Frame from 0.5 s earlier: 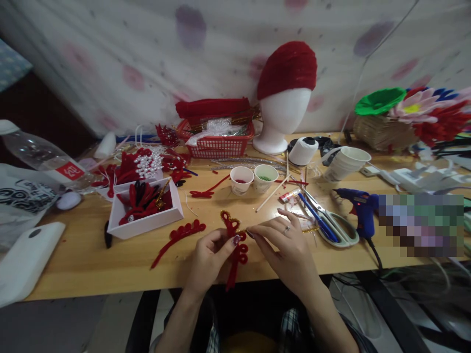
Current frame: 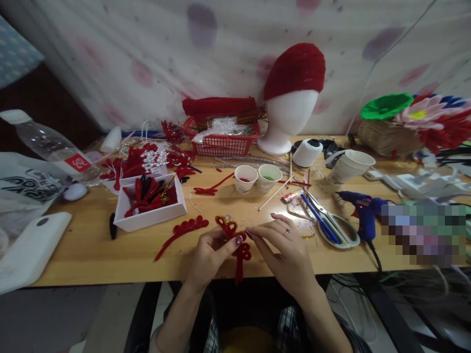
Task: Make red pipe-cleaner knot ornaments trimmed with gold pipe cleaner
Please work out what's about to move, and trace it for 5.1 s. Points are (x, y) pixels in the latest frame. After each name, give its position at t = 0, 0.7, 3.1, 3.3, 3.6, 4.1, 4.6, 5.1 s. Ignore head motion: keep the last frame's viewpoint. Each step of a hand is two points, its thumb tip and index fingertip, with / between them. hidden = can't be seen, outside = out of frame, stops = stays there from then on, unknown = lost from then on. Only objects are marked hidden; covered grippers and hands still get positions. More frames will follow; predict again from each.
red pipe-cleaner knot ornament with gold trim: (237, 241) (228, 241) hidden hidden hidden (244, 201) (247, 199) (245, 195)
left hand: (242, 237)/(242, 236) (236, 229)/(234, 233) unknown

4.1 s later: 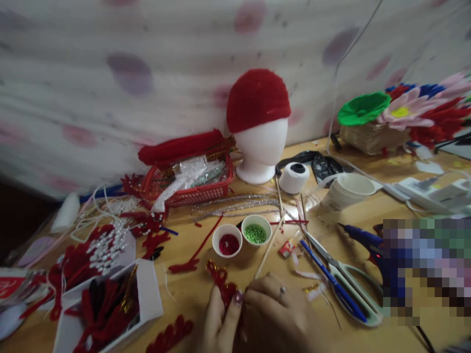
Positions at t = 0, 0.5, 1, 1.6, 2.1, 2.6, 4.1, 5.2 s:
left hand: (235, 289)/(228, 282) (238, 297)/(238, 300) (236, 278)/(239, 296) (242, 307)/(239, 295) (243, 307)/(240, 298) (241, 296)/(245, 297) (237, 305)/(242, 306) (241, 297)/(243, 309)
right hand: (253, 292)/(239, 293) (255, 293)/(242, 292) (255, 289)/(243, 290) (258, 291)/(243, 292) (253, 296)/(239, 291) (249, 291)/(243, 284) (247, 295)/(238, 294) (249, 301)/(242, 297)

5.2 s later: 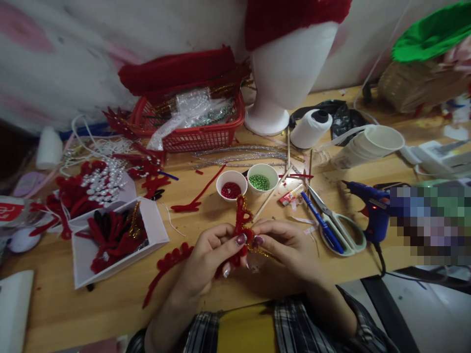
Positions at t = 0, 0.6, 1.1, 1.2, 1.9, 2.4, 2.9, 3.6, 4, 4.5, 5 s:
red pipe-cleaner knot ornament with gold trim: (241, 231) (235, 228) (230, 225) (227, 225) (222, 223) (228, 233) (229, 231) (235, 230) (243, 227) (280, 197) (274, 197)
left hand: (248, 236)/(247, 244) (239, 239)/(240, 246) (231, 233)/(234, 225) (227, 232)/(229, 224) (222, 229)/(227, 228) (230, 238)/(235, 234) (231, 234)/(235, 238) (243, 234)/(245, 232) (244, 230)/(249, 219) (281, 240)/(282, 235) (266, 217)/(267, 217)
right hand: (255, 239)/(248, 235) (247, 237)/(245, 240) (239, 230)/(244, 234) (235, 228)/(242, 234) (230, 227)/(235, 228) (238, 234)/(245, 237) (237, 236)/(246, 238) (247, 234)/(259, 239) (255, 234)/(255, 240) (290, 215)/(289, 222) (279, 211)/(280, 218)

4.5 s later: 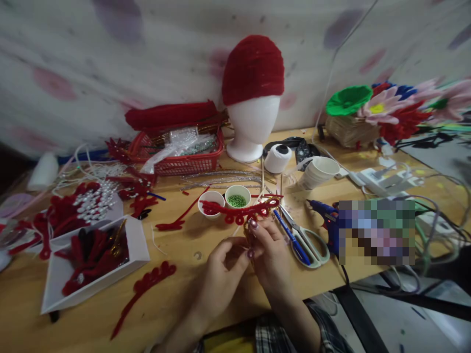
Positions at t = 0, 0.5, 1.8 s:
red pipe-cleaner knot ornament with gold trim: (247, 211) (240, 211) (231, 214)
left hand: (248, 249)/(250, 245) (233, 227)/(235, 227) (217, 231)/(222, 227)
right hand: (251, 224)/(253, 231) (244, 222)/(247, 229) (230, 228)/(233, 234)

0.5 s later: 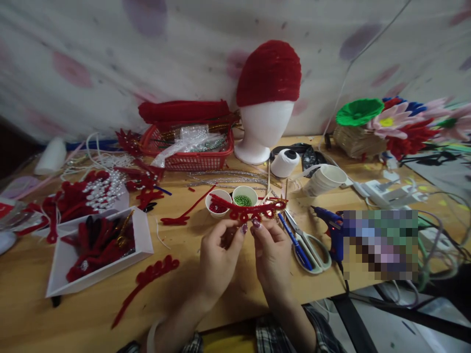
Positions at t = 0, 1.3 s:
left hand: (243, 227)/(244, 227) (228, 229)/(233, 225)
right hand: (253, 222)/(255, 229) (240, 228)/(241, 233)

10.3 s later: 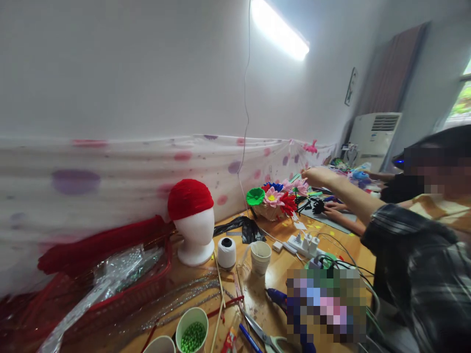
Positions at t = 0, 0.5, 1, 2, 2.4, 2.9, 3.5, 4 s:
right hand: (305, 149)/(301, 149) (267, 331)/(264, 334) outside outside outside outside outside outside

